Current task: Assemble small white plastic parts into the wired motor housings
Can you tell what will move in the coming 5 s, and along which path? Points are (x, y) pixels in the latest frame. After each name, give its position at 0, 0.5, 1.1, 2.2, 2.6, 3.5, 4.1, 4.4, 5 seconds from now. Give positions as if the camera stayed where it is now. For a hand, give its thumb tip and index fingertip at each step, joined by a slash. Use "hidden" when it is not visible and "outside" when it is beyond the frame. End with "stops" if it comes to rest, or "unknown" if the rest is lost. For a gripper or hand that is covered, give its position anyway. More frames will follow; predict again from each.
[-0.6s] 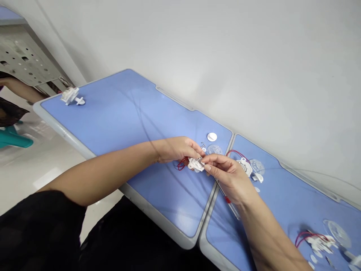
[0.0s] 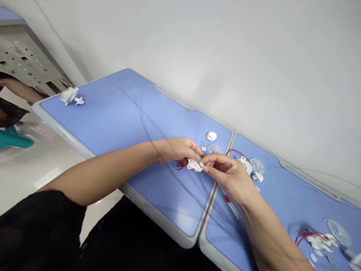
left hand: (200, 162)/(206, 165) (200, 163)/(205, 166) (201, 162)/(206, 168) (201, 166)/(206, 171) (202, 165)/(210, 166) (206, 163)/(209, 161) (207, 161)/(210, 159) (206, 161)/(211, 158) unknown
right hand: (202, 166)/(200, 164) (201, 167)/(201, 166) (204, 168)/(201, 163) (201, 169)/(200, 167) (203, 169)/(200, 168) (211, 162)/(209, 160) (213, 156)/(211, 161) (214, 156)/(210, 158) (211, 158)/(206, 162)

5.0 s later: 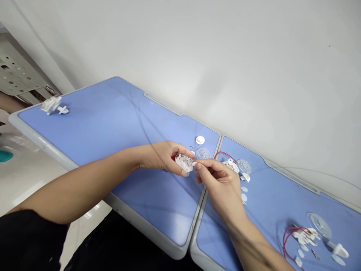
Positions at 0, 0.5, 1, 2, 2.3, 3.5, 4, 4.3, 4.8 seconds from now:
white motor housing with red wires: (184, 164) (184, 163) (185, 161) (188, 157) stops

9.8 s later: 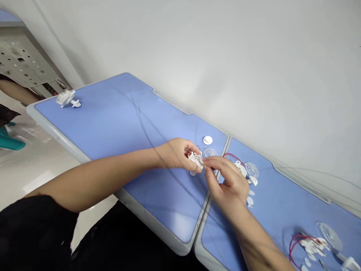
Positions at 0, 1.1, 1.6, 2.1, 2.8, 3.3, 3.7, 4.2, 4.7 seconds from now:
left hand: (201, 174)/(202, 157) (200, 174)/(209, 152) (201, 173)/(208, 151) (203, 175)/(207, 155) (202, 176)/(205, 159) (202, 178)/(208, 158) (201, 177)/(207, 158) (199, 174)/(205, 156) (198, 170)/(205, 151)
right hand: (209, 166)/(203, 166) (214, 165)/(209, 165) (211, 165)/(207, 167) (209, 162)/(209, 164) (209, 163)/(208, 166) (211, 162)/(210, 163) stops

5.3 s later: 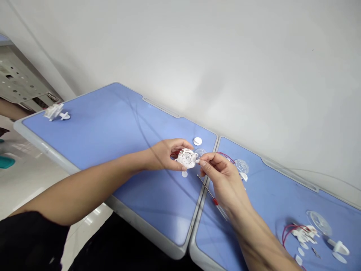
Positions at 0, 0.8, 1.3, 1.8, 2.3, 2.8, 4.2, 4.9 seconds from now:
right hand: (199, 159)/(200, 162) (200, 162)/(197, 166) (200, 162)/(197, 166) (201, 163)/(197, 167) (207, 159)/(205, 161) (204, 163)/(200, 163) stops

